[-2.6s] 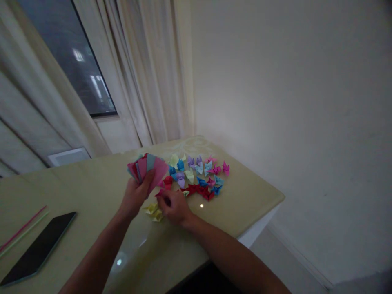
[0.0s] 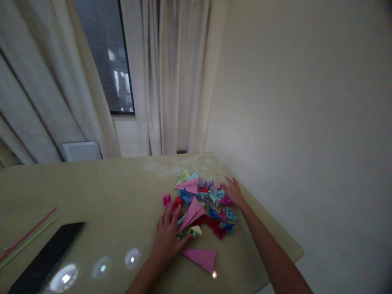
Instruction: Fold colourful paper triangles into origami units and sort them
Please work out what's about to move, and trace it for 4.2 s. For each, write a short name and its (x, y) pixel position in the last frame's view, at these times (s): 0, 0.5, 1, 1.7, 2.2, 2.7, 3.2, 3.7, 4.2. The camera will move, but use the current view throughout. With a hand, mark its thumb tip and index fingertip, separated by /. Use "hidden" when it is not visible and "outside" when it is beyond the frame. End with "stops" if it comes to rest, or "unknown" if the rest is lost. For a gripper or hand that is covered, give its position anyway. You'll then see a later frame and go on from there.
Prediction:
pile of colourful origami pieces: (200, 204) (196, 208) (186, 203) (189, 207) (187, 203) (187, 210) (185, 209) (183, 207) (188, 200)
left hand: (186, 234)/(179, 206) (191, 237)/(184, 209) (197, 218)/(187, 196) (186, 240)/(175, 210) (206, 234)/(195, 201) (186, 209)/(180, 190) (183, 229)/(173, 198) (175, 188)/(159, 176) (189, 177)/(181, 165)
right hand: (221, 183)/(224, 178) (198, 188)/(198, 186) (184, 198)/(182, 196) (228, 209)/(228, 201) (196, 198)/(192, 194) (203, 198)/(200, 191) (203, 198)/(207, 187) (189, 168)/(189, 170) (188, 172)/(188, 171)

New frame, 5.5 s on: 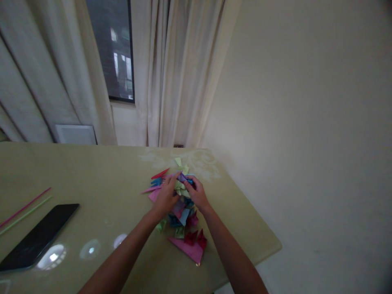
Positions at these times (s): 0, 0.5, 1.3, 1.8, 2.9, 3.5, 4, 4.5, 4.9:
pile of colourful origami pieces: (179, 204) (174, 207) (179, 188) (176, 193) (179, 193) (178, 190) (176, 192) (173, 192) (171, 191)
left hand: (176, 194)/(181, 173) (167, 231)/(161, 200) (177, 193)/(175, 171) (161, 236)/(160, 199) (169, 200)/(169, 183) (185, 198)/(183, 182) (163, 194)/(162, 177) (179, 232)/(176, 194) (166, 202)/(175, 184)
right hand: (184, 182)/(183, 179) (198, 224)/(201, 199) (188, 186)/(186, 180) (189, 174)/(192, 169) (189, 193)/(189, 182) (182, 184)/(180, 181) (189, 187)/(187, 178) (179, 202)/(186, 187) (177, 190)/(180, 181)

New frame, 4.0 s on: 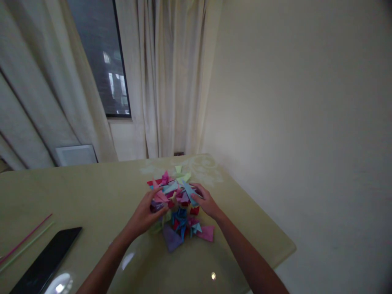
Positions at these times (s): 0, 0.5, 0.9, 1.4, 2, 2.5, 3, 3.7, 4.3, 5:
pile of colourful origami pieces: (178, 203) (175, 203) (173, 202) (166, 209) (162, 207) (146, 207) (146, 207) (139, 217) (137, 219) (137, 219)
small blue origami boat: hidden hidden hidden hidden hidden (185, 219) (185, 219) (185, 219) (187, 226) (195, 203)
left hand: (166, 206)/(163, 189) (186, 245)/(179, 205) (170, 214)/(177, 194) (152, 222)/(155, 200) (194, 238)/(198, 229) (152, 235)/(160, 225) (175, 239)/(184, 223) (164, 225)/(171, 217) (165, 227)/(160, 221) (168, 228)/(164, 223)
right hand: (191, 195)/(188, 187) (183, 212)/(188, 196) (179, 200)/(182, 190) (199, 208)/(199, 197) (209, 218)/(205, 210) (176, 187)/(176, 181) (169, 175)/(169, 174) (185, 204)/(182, 200) (181, 221)/(181, 218) (200, 199)/(196, 195)

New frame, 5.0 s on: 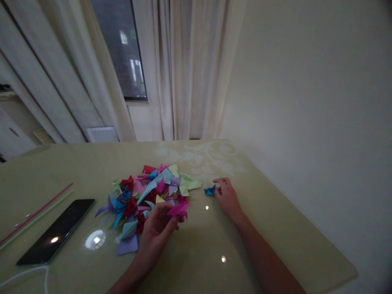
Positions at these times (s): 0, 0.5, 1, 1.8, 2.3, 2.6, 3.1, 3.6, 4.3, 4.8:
small blue origami boat: (210, 191) (216, 187) (217, 186) (217, 186) (217, 188) (217, 188) (194, 209) hidden hidden hidden
magenta origami crane: (178, 211) (181, 208) (178, 209) (180, 212) (177, 207) (179, 211) (178, 210) (181, 216) (187, 209) (185, 211)
left hand: (177, 215)/(173, 209) (174, 213)/(176, 197) (178, 215)/(177, 196) (179, 214)/(179, 212) (178, 213)/(176, 209) (180, 216)/(176, 217) (179, 213)/(173, 211) (184, 221)/(177, 221) (186, 222)/(185, 216) (180, 214)/(180, 217)
right hand: (217, 188)/(212, 182) (215, 189)/(214, 188) (185, 214)/(182, 202) (186, 214)/(185, 214) (208, 189)/(204, 185) (216, 191)/(214, 188) (193, 200)/(191, 203) (183, 218)/(186, 213) (184, 213)/(187, 211) (182, 215)/(185, 213)

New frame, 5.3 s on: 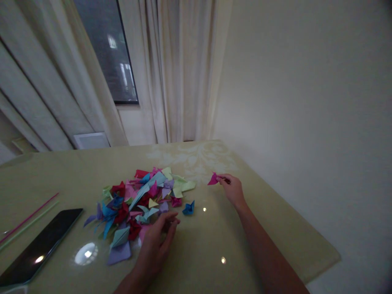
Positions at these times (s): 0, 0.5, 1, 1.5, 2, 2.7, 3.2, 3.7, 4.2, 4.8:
small blue origami boat: (189, 209) (189, 209) (189, 209) (189, 209) (189, 209) (189, 209) (189, 209) (189, 209) (209, 211) (227, 213)
light green origami bird: (182, 186) (182, 186) (182, 183) (175, 214) (179, 214) (203, 177) (213, 163) stops
purple origami crane: hidden hidden hidden hidden (167, 189) (167, 189) (186, 171) (234, 172) (233, 173) (228, 174)
dark pink origami boat: (176, 203) (176, 203) (176, 203) (176, 203) (176, 203) (176, 203) (176, 203) (176, 203) (176, 203) (199, 225)
left hand: (176, 223)/(177, 215) (182, 228)/(184, 221) (184, 233)/(190, 232) (172, 215)/(174, 208) (177, 220)/(175, 206) (181, 225)/(189, 219) (177, 234)/(192, 224) (181, 230)/(187, 212) (194, 211)/(203, 206) (195, 218)/(197, 220)
right hand: (217, 176)/(215, 177) (216, 177)/(215, 173) (191, 177)/(189, 178) (188, 210)/(191, 206) (181, 217)/(185, 217) (192, 163)/(194, 163) (189, 169)/(191, 169) (236, 171)/(236, 172) (237, 172)/(237, 175) (232, 173)/(229, 173)

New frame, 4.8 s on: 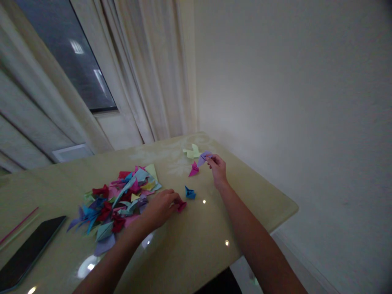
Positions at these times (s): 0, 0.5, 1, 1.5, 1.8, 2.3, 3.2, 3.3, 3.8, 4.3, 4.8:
purple origami crane: (204, 158) (209, 166) (206, 169) stops
dark pink origami boat: (181, 207) (197, 199) stops
small yellow origami boat: (148, 186) (148, 186) (148, 186) (159, 178) (219, 176) (218, 187) stops
purple origami crane: hidden hidden hidden hidden (129, 218) (129, 218) (141, 205) (140, 202) (169, 173) (221, 167) (218, 167)
light blue folded paper piece: hidden hidden (147, 186) (147, 186) (147, 186) (147, 186) (147, 186) (147, 186) (147, 186) (147, 186) (163, 205)
left hand: (177, 202)/(180, 204) (193, 202)/(198, 190) (136, 203)/(139, 192) (141, 204)/(142, 196) (136, 199)/(139, 195) (136, 204)/(138, 203) (140, 200)/(137, 191) (138, 199)/(134, 192) (143, 204)/(146, 193) (146, 205)/(153, 197) (158, 217)/(159, 208)
right hand: (207, 157)/(206, 158) (210, 162)/(209, 164) (172, 179)/(168, 177) (165, 177)/(163, 178) (223, 174)/(220, 176) (147, 207)/(144, 199) (148, 195)/(151, 192) (143, 201)/(146, 195) (172, 173)/(169, 171) (225, 164)/(222, 162) (161, 219)/(163, 206)

